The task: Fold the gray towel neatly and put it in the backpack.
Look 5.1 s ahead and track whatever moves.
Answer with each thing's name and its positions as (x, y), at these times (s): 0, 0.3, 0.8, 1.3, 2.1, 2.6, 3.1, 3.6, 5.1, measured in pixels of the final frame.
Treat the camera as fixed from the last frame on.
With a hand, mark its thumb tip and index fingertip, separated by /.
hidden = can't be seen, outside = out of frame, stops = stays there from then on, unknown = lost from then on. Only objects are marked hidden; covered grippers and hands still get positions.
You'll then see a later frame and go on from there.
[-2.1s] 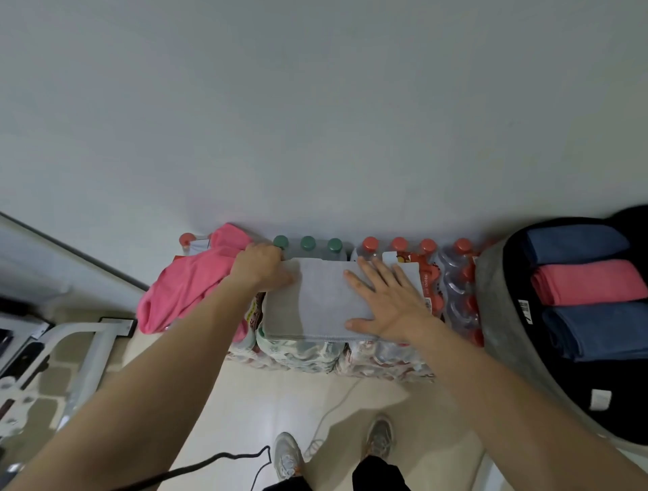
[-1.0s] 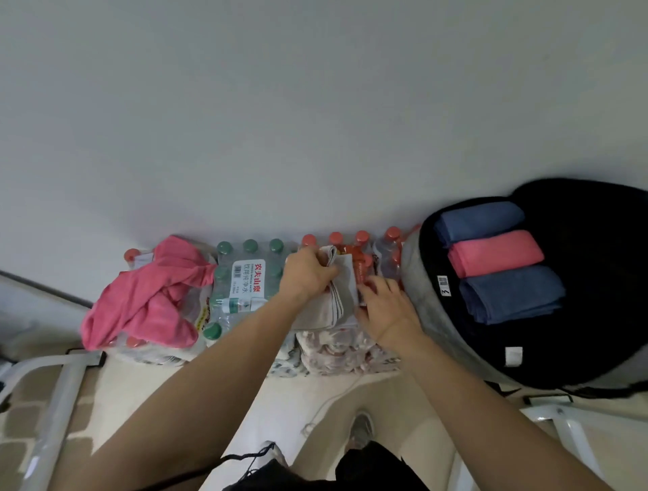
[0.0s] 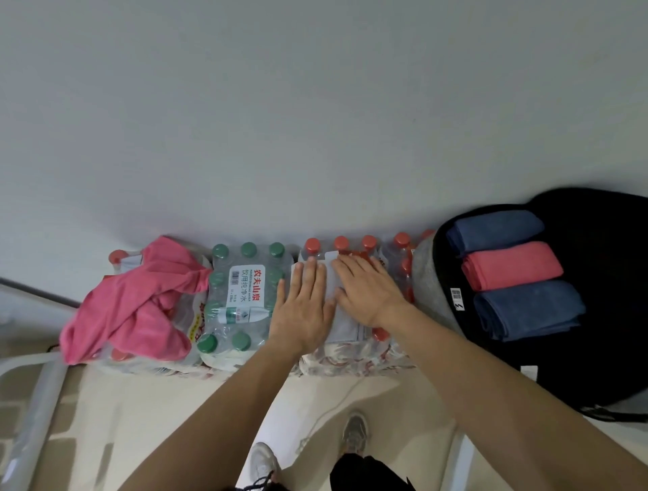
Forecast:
gray towel: (334, 302) (330, 305) (343, 312) (342, 301) (340, 287) (343, 301) (336, 313) (344, 311) (527, 347)
left hand: (331, 295)/(317, 263) (302, 290)/(300, 267) (322, 286)/(318, 283) (335, 283)/(328, 255) (307, 268)/(302, 258) (317, 290)/(309, 281) (316, 329)/(313, 313) (327, 287)/(317, 287) (482, 319)/(466, 293)
right hand: (336, 285)/(336, 258) (330, 279)/(334, 254) (366, 307)/(375, 290) (349, 286)/(354, 253) (360, 269)/(359, 254) (358, 257)/(363, 273) (357, 306)/(356, 291) (346, 296)/(351, 274) (524, 319)/(546, 306)

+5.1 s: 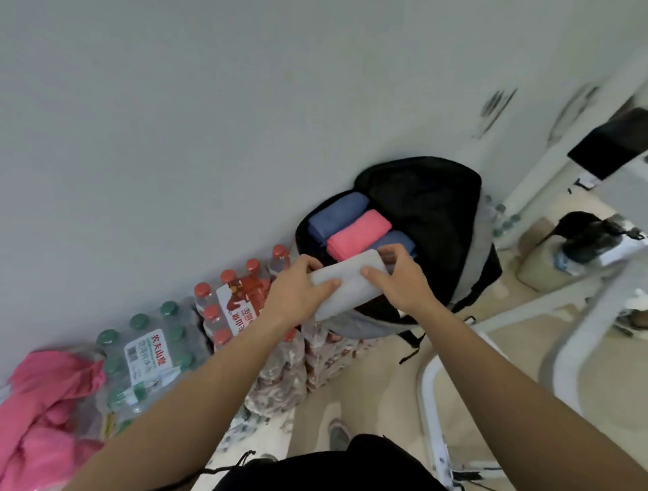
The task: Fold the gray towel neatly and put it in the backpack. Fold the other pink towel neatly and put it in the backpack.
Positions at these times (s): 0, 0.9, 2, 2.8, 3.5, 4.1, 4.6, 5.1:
gray towel: (347, 283) (413, 282) (422, 284) (403, 302) hidden hidden hidden hidden
pink towel: (43, 417) (43, 417) (43, 417) (43, 417) (13, 437) outside outside outside
left hand: (336, 281)/(322, 269) (401, 298)/(387, 283) (373, 297)/(367, 300) (101, 383)/(107, 385) outside outside outside outside
right hand: (364, 268)/(375, 253) (407, 292)/(411, 279) (389, 282)/(402, 262) (151, 334)/(151, 311) (45, 412)/(34, 399) outside outside outside

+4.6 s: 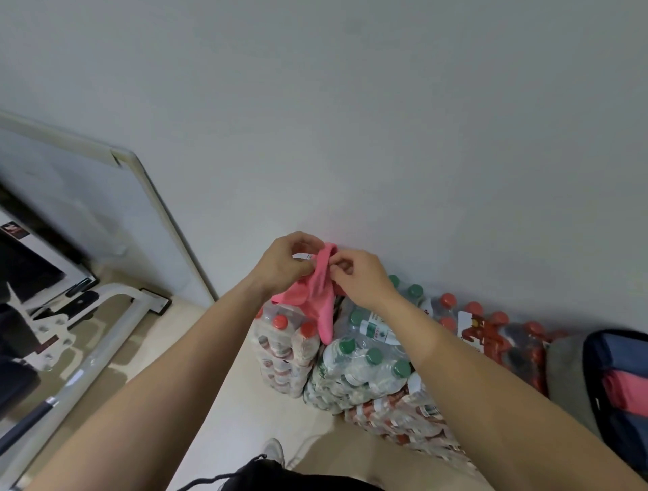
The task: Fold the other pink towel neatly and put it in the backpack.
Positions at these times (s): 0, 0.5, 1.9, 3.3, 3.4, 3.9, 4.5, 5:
pink towel: (317, 291) (320, 289) (364, 241) (398, 277) (396, 271) (398, 266) (420, 257) (414, 256)
left hand: (311, 267)/(321, 249) (329, 252)/(323, 240) (325, 192)/(328, 204) (452, 238)/(453, 239) (439, 226)/(440, 227) (403, 179)/(405, 180) (367, 191)/(368, 190) (379, 213)/(375, 217)
right hand: (331, 268)/(323, 267) (337, 265)/(334, 260) (445, 210)/(471, 208) (469, 261)/(488, 259) (477, 258)/(497, 264) (488, 262)/(485, 259) (555, 247)/(554, 263) (560, 253)/(553, 271)

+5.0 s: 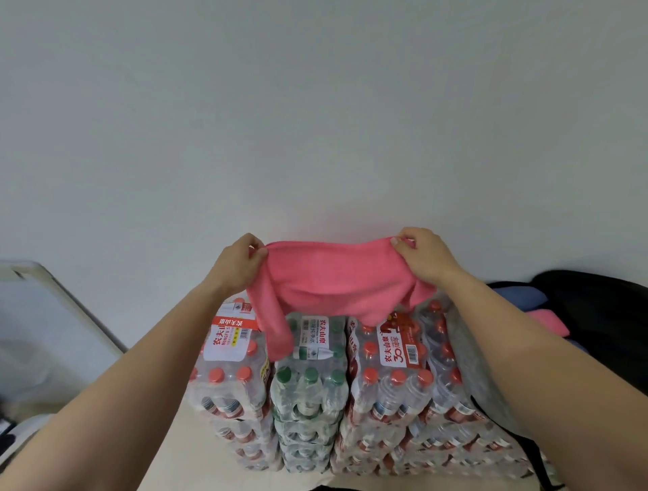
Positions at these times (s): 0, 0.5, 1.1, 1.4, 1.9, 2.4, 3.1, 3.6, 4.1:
pink towel: (336, 280) (338, 340) (317, 343) (327, 338) (324, 341) (316, 341) (339, 345) (358, 349) (354, 349)
left hand: (263, 247)/(263, 251) (262, 279)/(266, 279) (213, 295)/(216, 278) (225, 334)/(208, 335) (214, 336)/(206, 340) (200, 321)/(193, 317) (287, 309)/(282, 310) (354, 316)/(355, 315) (339, 331)/(350, 321)
right hand: (394, 238)/(397, 251) (380, 280)/(382, 284) (336, 318)/(336, 309) (286, 341)/(279, 330) (285, 354)/(273, 336) (281, 352)/(270, 337) (399, 311)/(405, 307) (378, 313)/(378, 313) (368, 323)/(367, 316)

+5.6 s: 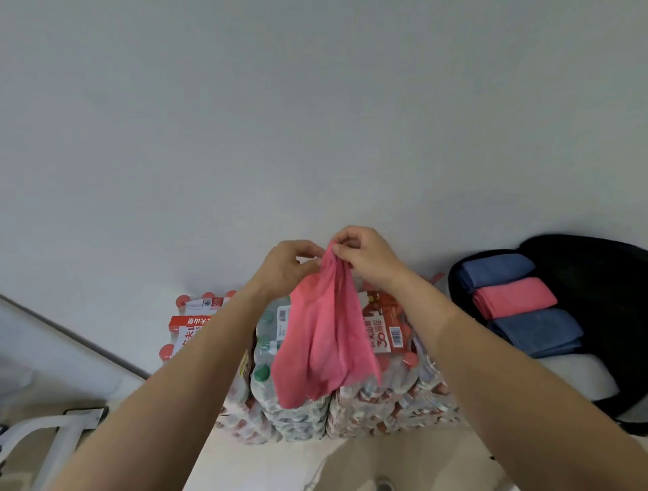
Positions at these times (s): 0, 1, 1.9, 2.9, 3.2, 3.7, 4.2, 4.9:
pink towel: (324, 329) (308, 262) (326, 297) (319, 322) (320, 322) (322, 325) stops
left hand: (319, 266)/(328, 262) (220, 255)/(223, 249) (230, 229)/(222, 254) (262, 297)/(262, 305) (264, 334)/(269, 322) (268, 349)/(271, 344) (313, 322)/(303, 298) (265, 317)/(259, 323)
right hand: (334, 249)/(330, 249) (368, 180)/(362, 179) (380, 221)/(374, 226) (372, 295)/(376, 292) (381, 333)/(370, 320) (376, 346)/(365, 334) (336, 325)/(339, 295) (316, 343)/(316, 305)

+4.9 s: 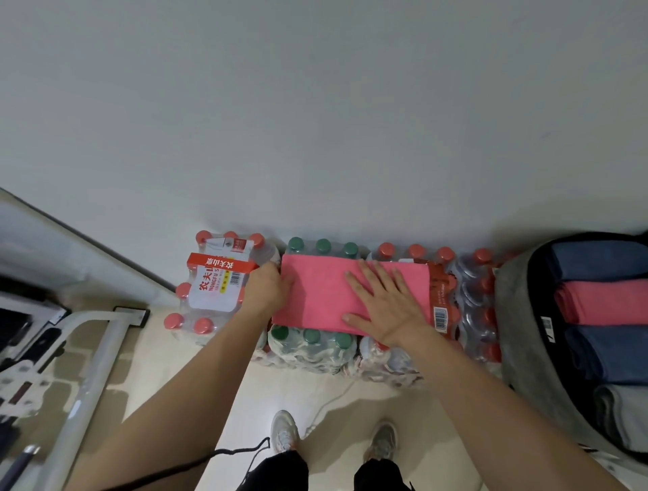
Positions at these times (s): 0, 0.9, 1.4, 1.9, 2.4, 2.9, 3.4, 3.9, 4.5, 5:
pink towel: (349, 295) (400, 306) (399, 301) (393, 298) (396, 307) (342, 309) (300, 299) (316, 289) (313, 302) (313, 308)
left hand: (289, 271)/(282, 276) (428, 277)/(416, 279) (397, 289)/(393, 262) (382, 268)/(377, 249) (379, 282)/(377, 256) (331, 286)/(344, 270) (277, 281)/(271, 270) (296, 265)/(290, 249) (284, 302)/(283, 290) (295, 328)/(286, 314)
right hand: (344, 314)/(350, 268) (433, 325)/(442, 291) (408, 291)/(411, 263) (409, 290)/(408, 265) (405, 294)/(395, 259) (352, 300)/(335, 259) (320, 304)/(322, 282) (334, 275)/(338, 260) (346, 288)/(337, 282) (327, 314)/(325, 281)

